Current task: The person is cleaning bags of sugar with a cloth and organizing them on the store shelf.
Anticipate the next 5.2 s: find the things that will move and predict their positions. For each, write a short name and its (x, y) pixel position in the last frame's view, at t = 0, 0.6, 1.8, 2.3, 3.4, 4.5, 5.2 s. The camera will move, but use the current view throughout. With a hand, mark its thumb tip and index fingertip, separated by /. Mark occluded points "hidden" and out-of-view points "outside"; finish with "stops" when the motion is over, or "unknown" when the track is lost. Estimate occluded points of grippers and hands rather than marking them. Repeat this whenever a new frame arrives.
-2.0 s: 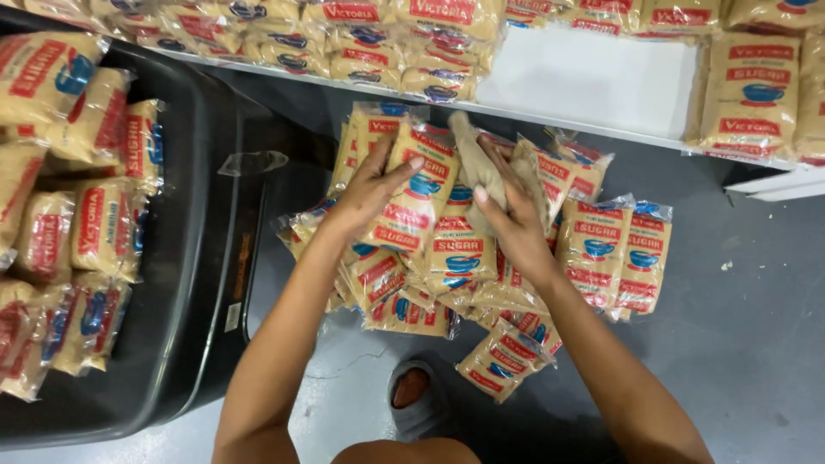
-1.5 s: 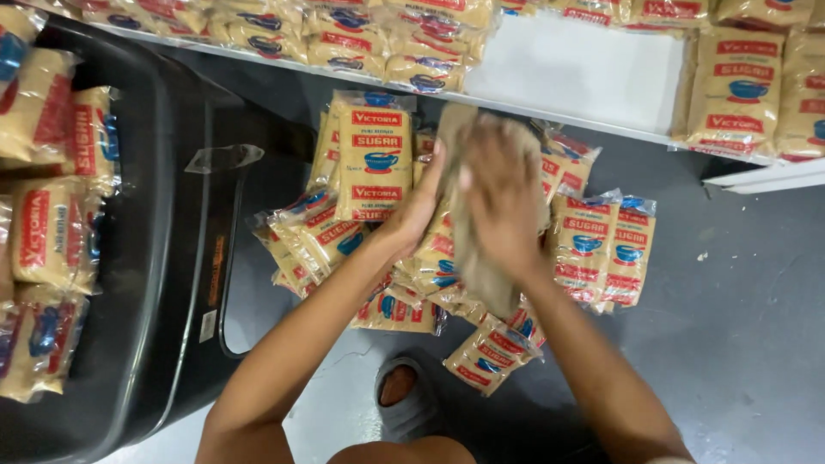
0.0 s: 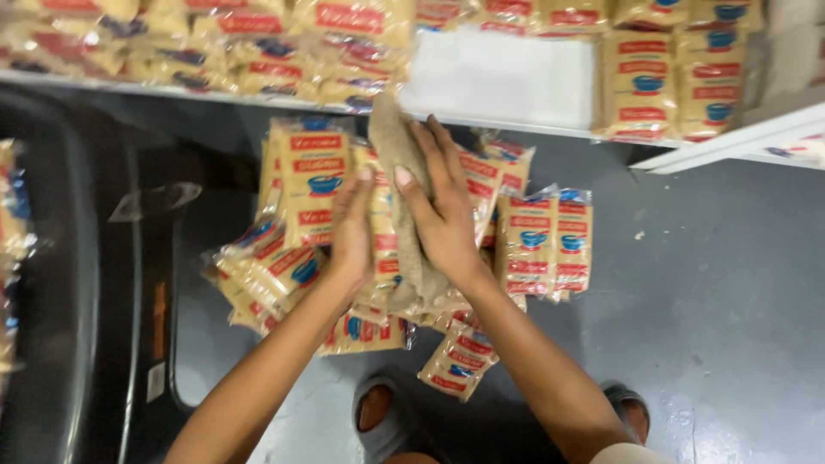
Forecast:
beige cleaning cloth: (407, 206) (510, 190) (552, 222) (466, 264) (407, 197) (410, 257) (412, 261)
Victoria brown sugar bag: (382, 217) (509, 63) hidden hidden hidden hidden hidden
small stack of Victoria sugar bags: hidden hidden (409, 230) (435, 245) (418, 253) (421, 216) (417, 216)
left hand: (366, 175)/(373, 164) (456, 163)/(430, 105) (413, 196)/(391, 186) (467, 192)/(448, 189) (383, 198)/(423, 190) (375, 206)/(411, 193) (361, 200)/(430, 195)
right hand: (398, 176)/(409, 123) (545, 109)/(539, 123) (603, 202)/(568, 187) (461, 258)/(462, 234) (403, 169)/(409, 122) (405, 267)/(410, 215) (394, 278)/(412, 224)

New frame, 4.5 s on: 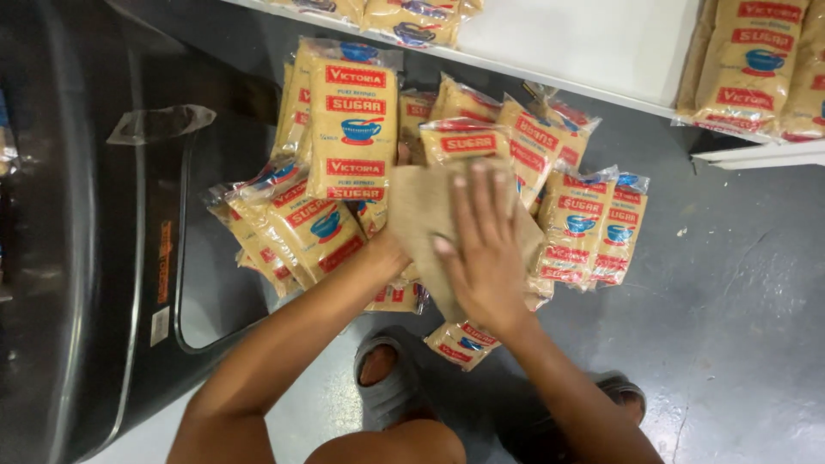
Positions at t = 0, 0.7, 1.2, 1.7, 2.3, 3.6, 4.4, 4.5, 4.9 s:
beige cleaning cloth: (445, 226) (448, 231) (485, 169) (447, 170) (482, 198) (535, 237) (539, 219) (527, 214) (520, 211)
small stack of Victoria sugar bags: (465, 180) (466, 181) (457, 202) (467, 197) (461, 217) (509, 160) (492, 197) (482, 193) (476, 194)
left hand: (408, 159)/(449, 149) (395, 150)/(475, 156) (406, 143)/(467, 145) (402, 143)/(463, 147) (500, 197)/(498, 159) (524, 195)/(529, 170) (486, 160)/(502, 165) (460, 162)/(469, 166) (478, 156)/(482, 160)
right hand: (437, 236)/(454, 177) (425, 247)/(455, 189) (493, 139)/(513, 85) (413, 148)/(423, 84) (493, 194)/(551, 137) (494, 270)/(502, 226) (577, 148)/(542, 152) (570, 155)/(532, 155) (553, 182)/(517, 167)

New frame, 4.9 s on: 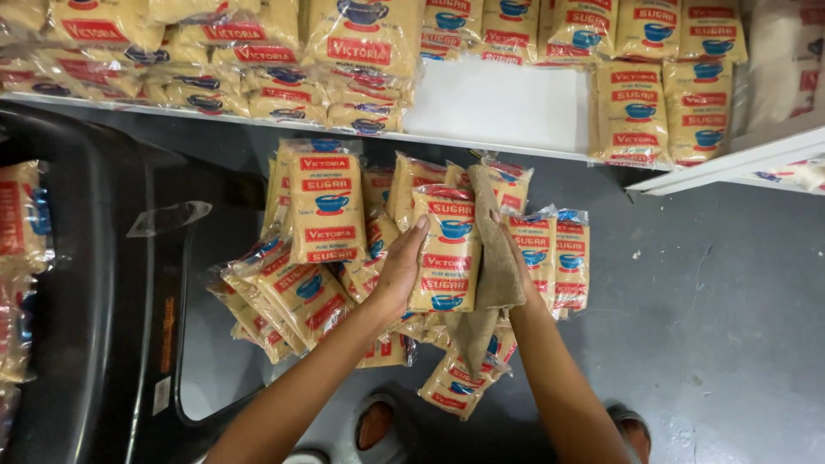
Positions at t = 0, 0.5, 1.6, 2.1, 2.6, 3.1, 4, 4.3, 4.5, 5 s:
beige cleaning cloth: (494, 258) (466, 262) (491, 48) (580, 168) (553, 244) (517, 244) (417, 213) (428, 252) (451, 255) (426, 236)
small stack of Victoria sugar bags: (446, 247) (424, 216) hidden hidden hidden hidden hidden hidden hidden hidden
small Victoria brown sugar bag: hidden (480, 207) (480, 207) (473, 224) (486, 254) (455, 253) (423, 265) hidden hidden hidden
left hand: (427, 215)/(439, 218) (398, 210)/(418, 209) (484, 255)/(449, 190) (473, 264)/(462, 198) (490, 242)/(468, 216) (425, 194)/(423, 190) (387, 203)/(429, 202) (372, 205)/(421, 196) (377, 201)/(425, 196) (371, 210)/(423, 201)
right hand: (515, 227)/(483, 220) (454, 268)/(474, 239) (508, 78)/(508, 24) (596, 167)/(595, 151) (585, 240)/(567, 221) (481, 263)/(521, 238) (415, 214)/(419, 168) (406, 265)/(412, 212) (414, 271)/(413, 222) (423, 251)/(437, 201)

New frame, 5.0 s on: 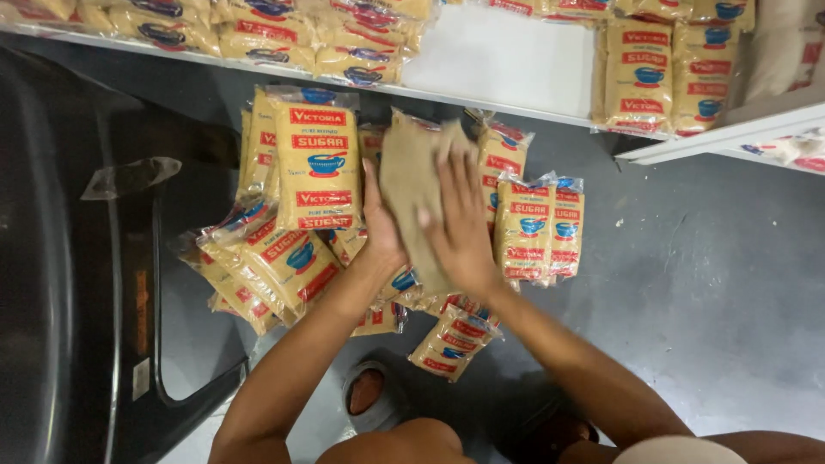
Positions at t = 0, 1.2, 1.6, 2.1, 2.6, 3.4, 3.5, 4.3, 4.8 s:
beige cleaning cloth: (425, 193) (450, 177) (460, 225) (505, 206) (499, 212) (593, 150) (545, 154) (566, 179) (540, 169)
small Victoria brown sugar bag: hidden (433, 210) (422, 197) (436, 186) (432, 175) (456, 171) (451, 171) (460, 182) (476, 194)
left hand: (361, 163)/(416, 156) (398, 155)/(443, 170) (383, 167)/(404, 156) (427, 179)/(418, 167) (402, 167)/(414, 158) (437, 206)/(442, 191) (443, 206)/(434, 183) (436, 212)/(429, 186) (447, 198)/(444, 192)
right hand: (421, 209)/(439, 155) (422, 118)/(418, 120) (437, 240)/(476, 187) (528, 163)/(519, 175) (500, 190)/(499, 181) (610, 175)/(601, 149) (527, 203)/(551, 167) (507, 185)/(525, 158) (523, 165)/(533, 159)

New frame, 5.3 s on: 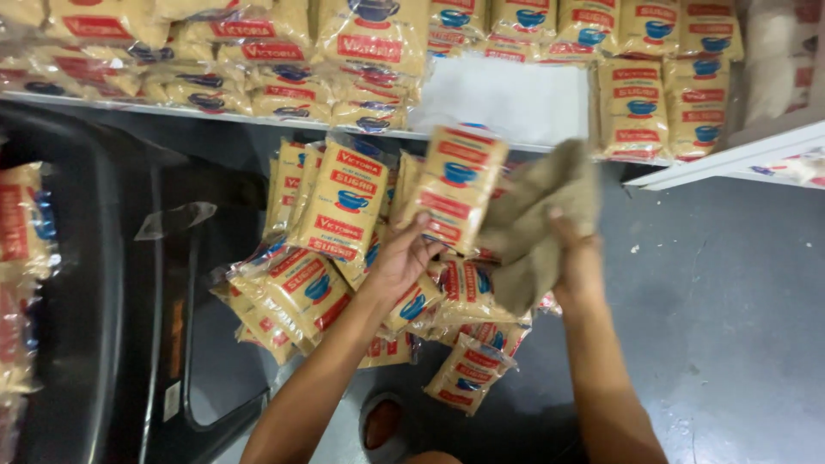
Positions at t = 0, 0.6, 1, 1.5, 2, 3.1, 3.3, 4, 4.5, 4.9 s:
beige cleaning cloth: (541, 222) (583, 212) (748, 74) (683, 38) (635, 78) (499, 206) (529, 168) (397, 238) (410, 272) (412, 227)
small Victoria brown sugar bag: (454, 184) (568, 147) (707, 79) (721, 15) hidden hidden hidden hidden hidden hidden
Victoria brown sugar bag: (346, 193) (346, 193) (346, 193) (346, 193) (346, 193) (364, 207) (389, 198) (420, 205) (419, 207) (406, 234)
left hand: (424, 217)/(422, 192) (429, 221)/(449, 198) (426, 214)/(449, 204) (427, 216)/(452, 209) (427, 214)/(451, 202) (374, 218)/(333, 193) (384, 217)/(367, 203) (395, 253)/(368, 223) (329, 215)/(358, 209) (326, 215)/(371, 212)
right hand: (556, 204)/(557, 207) (593, 169)/(596, 155) (724, 72)/(757, 63) (666, 81)/(714, 26) (614, 107)/(652, 59) (481, 234)/(490, 196) (522, 212)/(521, 194) (385, 239)/(384, 188) (383, 280)/(372, 232) (390, 197)/(391, 155)

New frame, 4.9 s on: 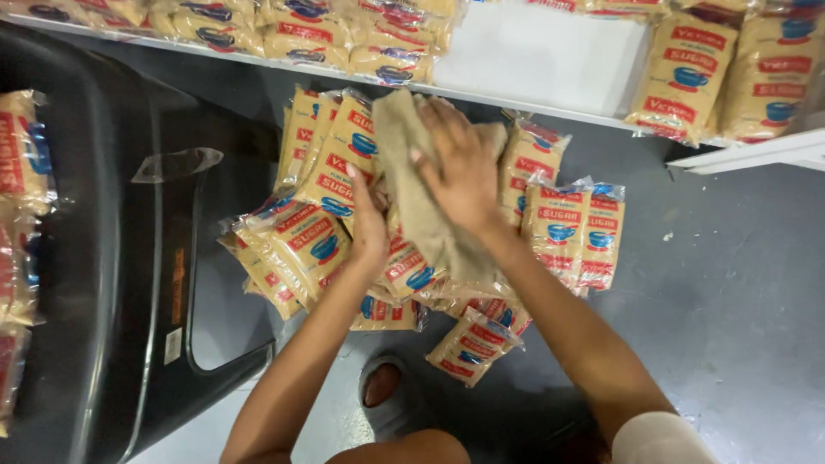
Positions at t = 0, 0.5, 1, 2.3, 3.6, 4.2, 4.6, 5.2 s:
beige cleaning cloth: (432, 187) (423, 278) (500, 220) (556, 249) (401, 225) (404, 213) (396, 246) (523, 227)
Victoria brown sugar bag: (425, 193) (439, 175) (454, 250) (481, 200) (406, 174) (401, 175) (395, 190) (549, 109)
left hand: (342, 165)/(390, 166) (421, 190)/(412, 184) (450, 247)/(449, 229) (481, 214)/(464, 164) (348, 175)/(389, 167) (340, 177)/(378, 168) (356, 156)/(395, 149) (486, 157)/(443, 77)
right hand: (412, 151)/(417, 104) (423, 284)/(408, 268) (487, 230)/(516, 174) (509, 260)/(546, 235) (365, 228)/(358, 171) (363, 230)/(347, 177) (366, 273)/(374, 199) (562, 194)/(549, 181)

